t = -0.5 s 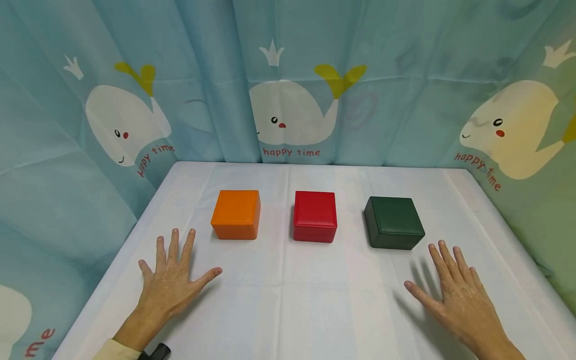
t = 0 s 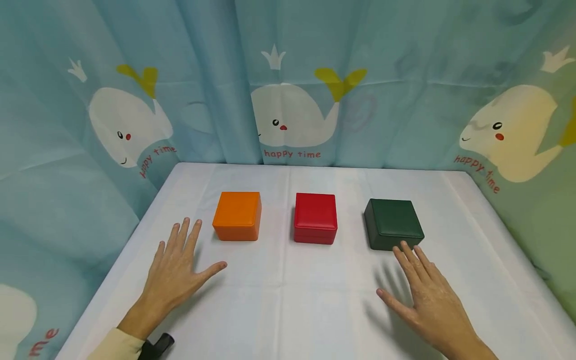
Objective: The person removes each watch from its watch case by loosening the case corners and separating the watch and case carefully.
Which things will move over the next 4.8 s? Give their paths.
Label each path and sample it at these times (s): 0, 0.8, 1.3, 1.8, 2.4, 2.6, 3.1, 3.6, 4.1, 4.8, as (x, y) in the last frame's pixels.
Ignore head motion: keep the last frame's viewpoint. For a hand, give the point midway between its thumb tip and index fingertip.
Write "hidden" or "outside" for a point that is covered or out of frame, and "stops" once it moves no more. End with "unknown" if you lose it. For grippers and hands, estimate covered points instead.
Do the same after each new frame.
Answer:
left hand: (210, 242) (213, 232) (218, 227) (217, 220) (219, 212) (219, 209) (219, 205) (222, 204) (227, 207) (232, 210)
right hand: (387, 272) (352, 268) (332, 267) (318, 267) (302, 255) (297, 254) (284, 244) (268, 238) (259, 230) (250, 225)

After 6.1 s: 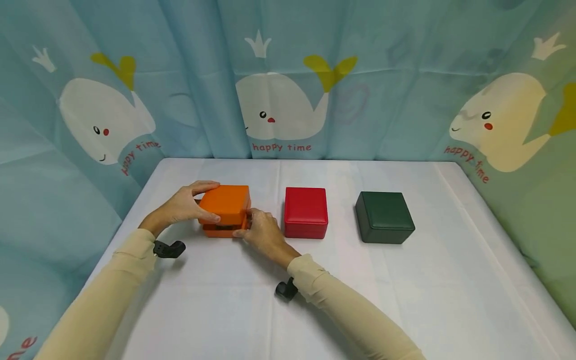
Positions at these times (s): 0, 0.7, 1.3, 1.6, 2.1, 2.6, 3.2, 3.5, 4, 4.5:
orange watch box: (225, 210) (225, 209) (225, 209) (226, 206) (226, 202) stops
left hand: (219, 201) (219, 193) (219, 187) (219, 185) (222, 171) (221, 166) (221, 169) (211, 163) (195, 172) (223, 203)

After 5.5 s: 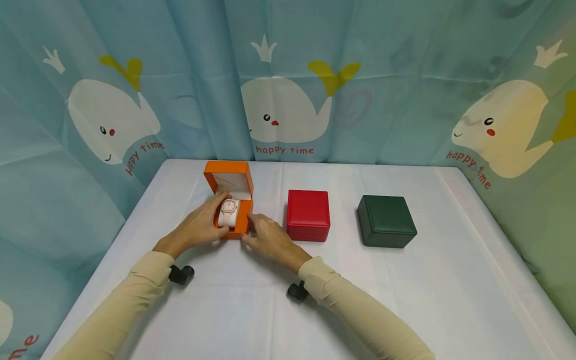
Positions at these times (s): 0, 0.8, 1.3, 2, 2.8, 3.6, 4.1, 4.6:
pink wristwatch: (229, 207) (226, 210) (226, 210) (222, 217) (221, 212) (222, 205) (234, 214) (239, 222)
white watch cushion: (229, 213) (228, 214) (228, 213) (227, 213) (226, 207) (226, 203) (236, 217) (239, 227)
left hand: (227, 209) (228, 214) (228, 214) (227, 216) (226, 207) (224, 204) (234, 216) (238, 225)

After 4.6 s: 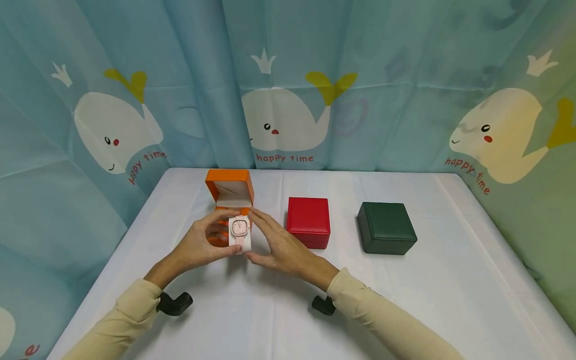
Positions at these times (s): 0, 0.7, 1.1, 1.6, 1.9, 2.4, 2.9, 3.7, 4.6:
pink wristwatch: (239, 229) (244, 241) (245, 245) (246, 249) (247, 250) (245, 252) stops
white watch cushion: (239, 234) (245, 248) (246, 254) (247, 258) stops
left hand: (239, 232) (246, 247) (249, 254) (250, 258) stops
right hand: (246, 235) (247, 251) (249, 257) (251, 263) (251, 264) (251, 266) (252, 267) (252, 264) (252, 263)

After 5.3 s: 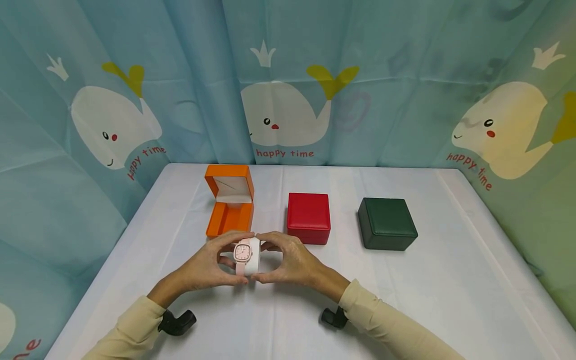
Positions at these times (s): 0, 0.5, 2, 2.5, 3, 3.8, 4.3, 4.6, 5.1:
left hand: (251, 258) (247, 262) (245, 241) (243, 242) (246, 247) (247, 250) (246, 244) (239, 240) (237, 245)

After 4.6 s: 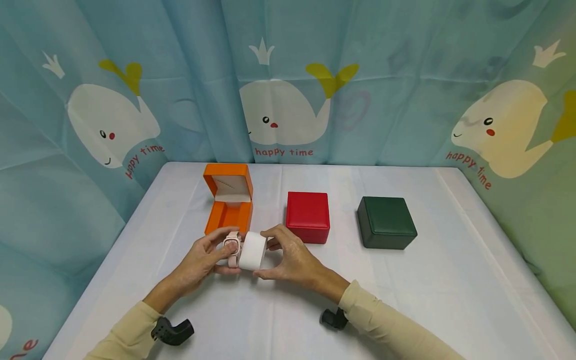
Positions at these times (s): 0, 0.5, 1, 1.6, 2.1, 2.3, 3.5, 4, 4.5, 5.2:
pink wristwatch: (231, 247) (231, 256) (225, 269) (217, 277) (215, 275) (213, 278) stops
white watch cushion: (252, 251) (253, 248) (252, 248) (252, 249) (251, 245) (251, 242) (246, 230) (238, 221) (231, 218) (226, 215)
left hand: (237, 240) (236, 245) (234, 247) (226, 255) (221, 255) (221, 257) (213, 239) stops
right hand: (255, 257) (256, 254) (256, 253) (256, 253) (254, 248) (254, 244) (249, 231) (239, 223) (232, 220) (229, 214)

